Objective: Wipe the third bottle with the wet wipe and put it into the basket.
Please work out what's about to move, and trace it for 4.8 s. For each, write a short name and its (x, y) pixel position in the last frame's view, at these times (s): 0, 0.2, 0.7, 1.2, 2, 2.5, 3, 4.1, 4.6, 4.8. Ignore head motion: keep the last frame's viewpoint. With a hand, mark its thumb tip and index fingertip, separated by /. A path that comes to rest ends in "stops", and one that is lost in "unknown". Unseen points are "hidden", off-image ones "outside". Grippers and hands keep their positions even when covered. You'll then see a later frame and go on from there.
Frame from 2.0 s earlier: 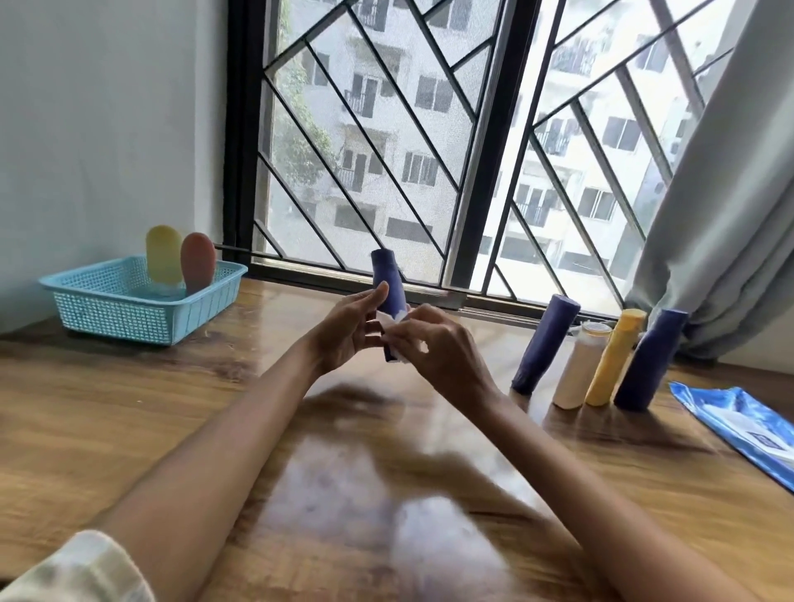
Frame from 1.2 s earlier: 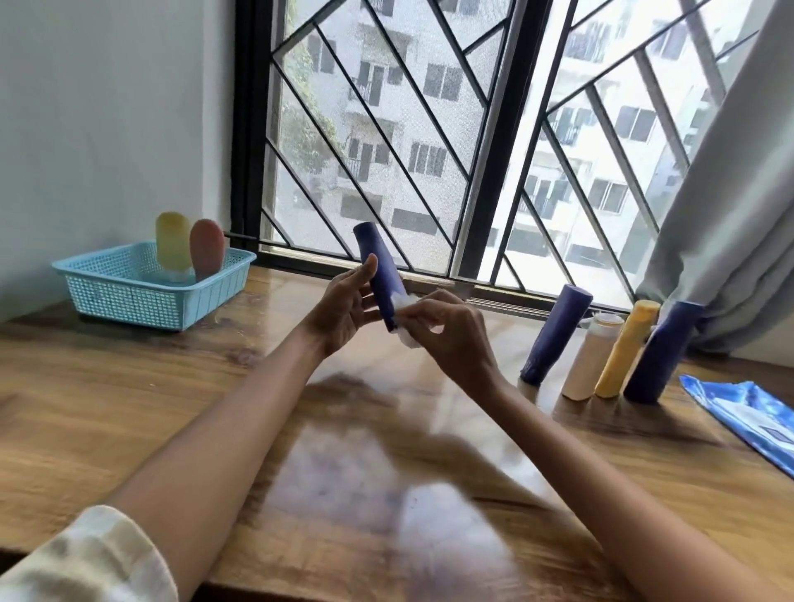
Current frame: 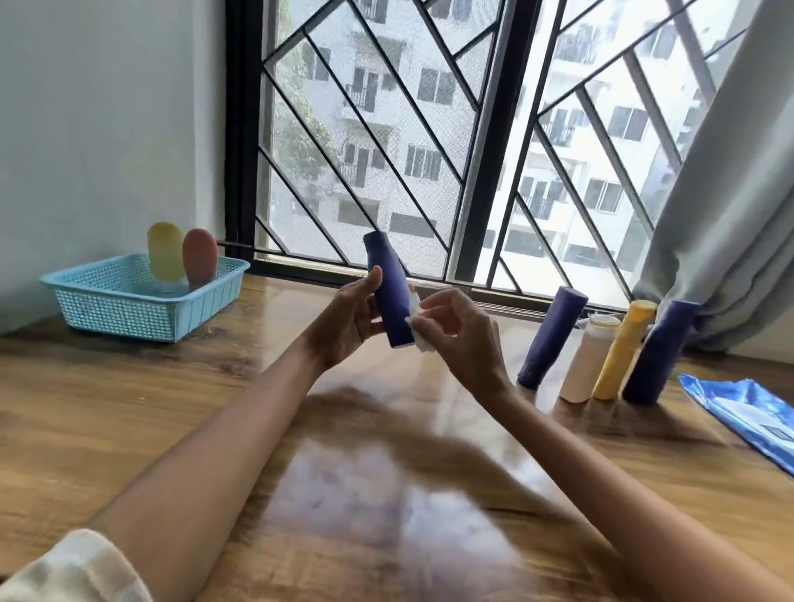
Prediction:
dark blue narrow-necked bottle: (391, 290) (408, 295) (408, 297) (395, 288) (405, 320) (366, 311) (387, 308) (413, 316) (427, 339) (426, 340)
white wet wipe: (418, 320) (434, 306) (425, 277) (417, 292) (388, 266) (382, 339) (403, 311) (449, 296) (442, 280) (414, 276)
left hand: (392, 272)/(411, 284) (403, 274)/(424, 287) (408, 280)/(424, 282) (398, 273)/(411, 279) (389, 269)/(423, 292) (366, 276)/(377, 296) (380, 269)/(392, 281) (408, 279)/(415, 283) (421, 295)/(435, 307) (419, 293)/(437, 306)
right hand: (412, 319)/(423, 309) (431, 303)/(441, 291) (417, 250)/(429, 247) (418, 283)/(423, 279) (389, 274)/(390, 266) (391, 358)/(381, 355) (402, 317)/(399, 300) (446, 291)/(440, 283) (448, 275)/(451, 259) (422, 291)/(417, 271)

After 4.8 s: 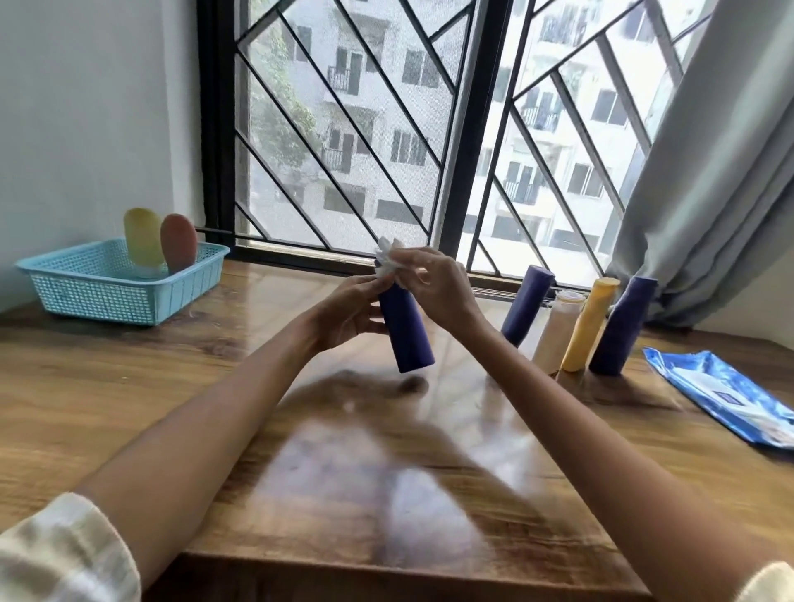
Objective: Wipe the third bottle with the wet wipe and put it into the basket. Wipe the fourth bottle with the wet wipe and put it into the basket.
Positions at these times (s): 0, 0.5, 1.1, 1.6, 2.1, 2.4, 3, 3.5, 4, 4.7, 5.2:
dark blue narrow-necked bottle: (402, 318) (396, 279) (402, 283) (397, 290) (388, 291) (382, 297) (356, 276) (183, 183) (133, 236) (125, 238) (125, 238)
white wet wipe: (388, 256) (440, 234) (425, 258) (435, 261) (429, 350) (421, 370) stops
left hand: (394, 273)/(412, 285) (400, 252)/(404, 249) (419, 285)/(411, 265) (423, 276)/(416, 259) (396, 258)/(395, 259) (391, 264)/(392, 262) (353, 235)/(370, 238) (143, 148)/(168, 165) (101, 181)/(130, 217) (163, 200)/(173, 208) (396, 307)/(405, 300)
right hand: (397, 271)/(393, 252) (451, 232)/(444, 225) (422, 253)/(431, 252) (412, 265)/(424, 281) (436, 348)/(422, 333) (471, 364)/(426, 343) (365, 282)/(360, 284) (179, 196)/(192, 202) (128, 246)/(149, 246) (192, 213)/(208, 221) (411, 355)/(399, 337)

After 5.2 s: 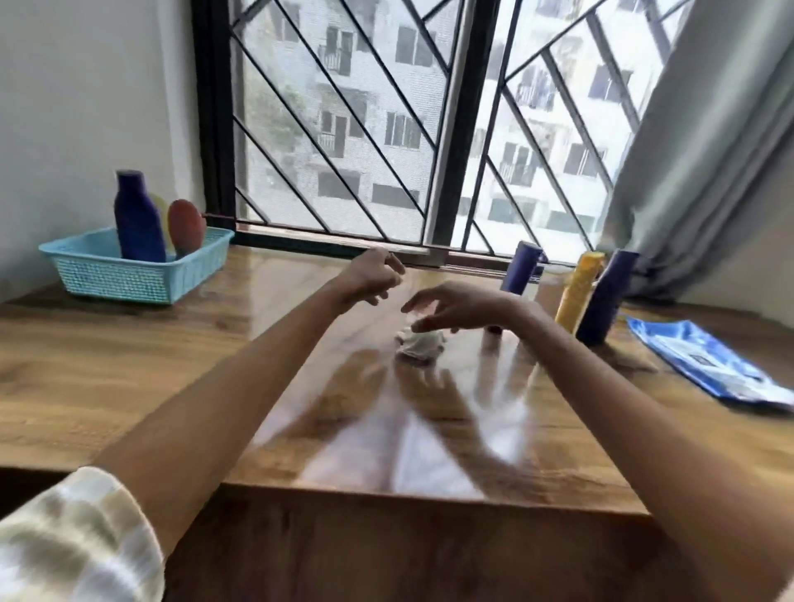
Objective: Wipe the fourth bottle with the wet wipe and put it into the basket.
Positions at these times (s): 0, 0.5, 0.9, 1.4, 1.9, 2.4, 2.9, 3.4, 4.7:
slim dark blue tapered bottle: (515, 279) (515, 279) (514, 287) (430, 245) (370, 252) (391, 264) (411, 284) (417, 299) (413, 293)
white wet wipe: (419, 343) (435, 337) (443, 334) (444, 300) (376, 292) (400, 282) (418, 261) (428, 256) (440, 249)
left hand: (397, 282)/(406, 276) (522, 298)/(497, 268) (526, 300)/(507, 272) (438, 243)/(436, 241) (370, 246)/(386, 258) (391, 250)/(412, 259) (410, 267)/(426, 281) (417, 284)/(432, 298) (416, 278)/(428, 293)
right hand: (412, 325)/(401, 310) (420, 328)/(423, 313) (428, 325)/(433, 320) (441, 289)/(439, 293) (380, 278)/(373, 271) (401, 268)/(395, 255) (424, 257)/(424, 251) (434, 251)/(436, 248) (446, 247)/(445, 245)

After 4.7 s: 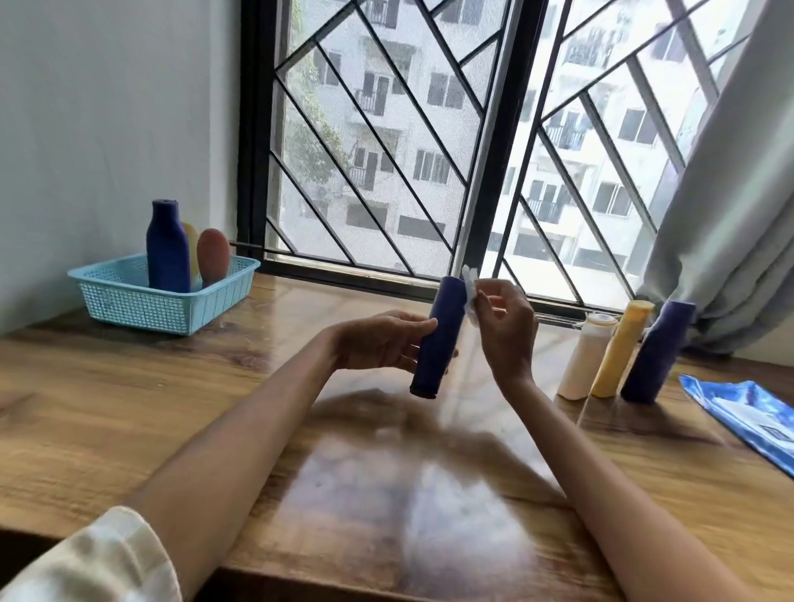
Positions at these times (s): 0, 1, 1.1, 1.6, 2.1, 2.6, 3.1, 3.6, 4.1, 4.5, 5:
slim dark blue tapered bottle: (439, 338) (393, 291) (398, 291) (428, 330) (431, 340) (389, 292) (393, 293) (421, 294) (429, 292) (402, 290) (391, 277)
white wet wipe: (470, 292) (400, 324) (403, 320) (434, 299) (447, 292) (400, 334) (400, 335) (435, 311) (446, 297) (416, 313) (406, 299)
left hand: (443, 323)/(454, 338) (399, 281)/(409, 298) (399, 280)/(412, 300) (427, 312)/(441, 327) (434, 320)/(442, 335) (391, 279)/(397, 298) (403, 284)/(402, 303) (412, 280)/(424, 294) (438, 298)/(434, 286) (412, 288)/(415, 283) (406, 276)/(404, 270)
right hand: (476, 289)/(475, 287) (411, 325)/(402, 318) (414, 321)/(404, 313) (442, 304)/(437, 287) (459, 294)/(458, 273) (416, 333)/(405, 332) (411, 334)/(402, 325) (436, 310)/(439, 295) (444, 298)/(439, 293) (414, 318)/(410, 316) (401, 325)/(399, 299)

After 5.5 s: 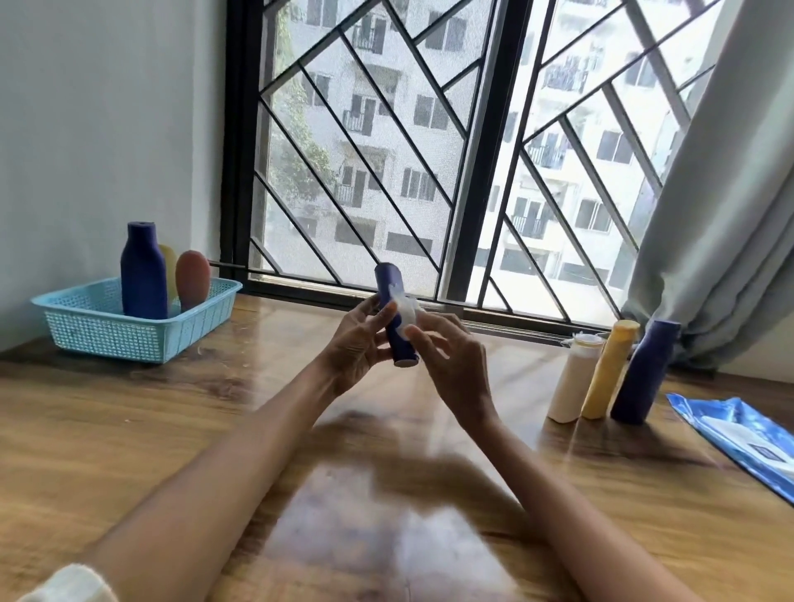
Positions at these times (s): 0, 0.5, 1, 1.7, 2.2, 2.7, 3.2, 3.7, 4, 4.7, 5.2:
slim dark blue tapered bottle: (396, 315) (436, 359) (415, 343) (432, 348) (435, 342) (414, 328) (393, 315) (426, 334) (430, 337) (420, 332) (430, 341)
white wet wipe: (404, 310) (461, 300) (425, 315) (458, 302) (474, 295) (414, 301) (408, 306) (445, 269) (441, 280) (422, 302) (430, 299)
left hand: (402, 309)/(406, 297) (440, 353)/(455, 351) (428, 338)/(437, 330) (451, 366)/(443, 314) (451, 361)/(442, 305) (427, 327)/(413, 298) (399, 307)/(409, 301) (431, 324)/(444, 323) (431, 331)/(445, 327) (413, 329)/(421, 312) (428, 325)/(427, 313)
right hand: (410, 325)/(412, 311) (467, 309)/(468, 297) (422, 327)/(421, 319) (455, 308)/(460, 301) (466, 304)/(469, 297) (428, 331)/(419, 306) (418, 323)/(400, 323) (450, 306)/(444, 283) (442, 315)/(442, 292) (426, 321)/(426, 307) (439, 320)/(440, 299)

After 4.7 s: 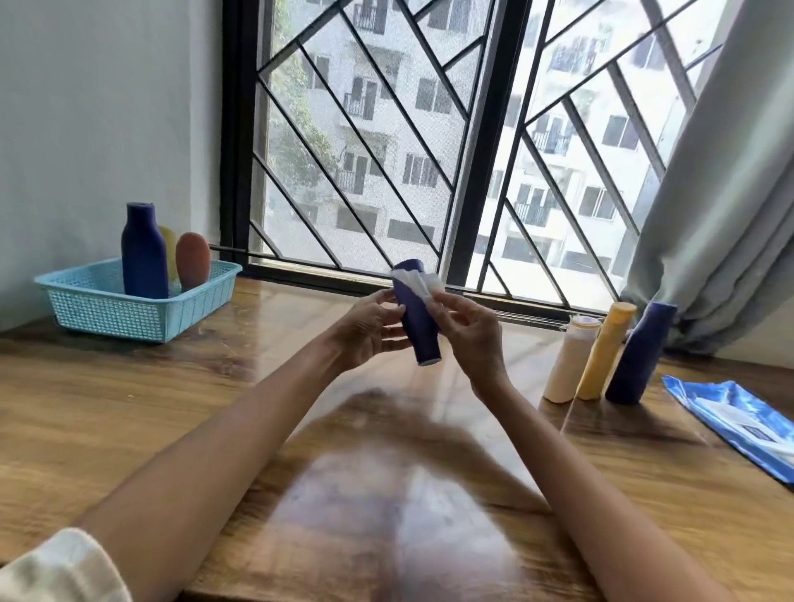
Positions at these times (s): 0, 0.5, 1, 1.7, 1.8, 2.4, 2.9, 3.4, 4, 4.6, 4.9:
slim dark blue tapered bottle: (418, 313) (428, 322) (434, 328) (371, 296) (379, 292) (393, 289) (447, 342) (411, 311) (428, 329) (427, 327) (424, 322)
white wet wipe: (419, 283) (428, 280) (439, 266) (398, 303) (413, 303) (429, 325) (469, 277) (434, 304) (440, 277) (449, 287) (451, 291)
left hand: (410, 310)/(419, 294) (425, 306)/(425, 295) (438, 316)/(447, 312) (376, 284)/(372, 282) (382, 281)/(371, 271) (399, 285)/(380, 255) (458, 336)/(465, 306) (414, 304)/(414, 283) (439, 317)/(441, 294) (427, 338)/(445, 290) (428, 331)/(436, 287)
right hand: (424, 301)/(423, 288) (436, 301)/(438, 281) (454, 301)/(440, 276) (401, 324)/(401, 327) (413, 321)/(413, 321) (421, 325)/(420, 325) (461, 283)/(460, 277) (426, 312)/(415, 324) (440, 294)/(430, 285) (445, 295)/(436, 284) (452, 292)/(456, 290)

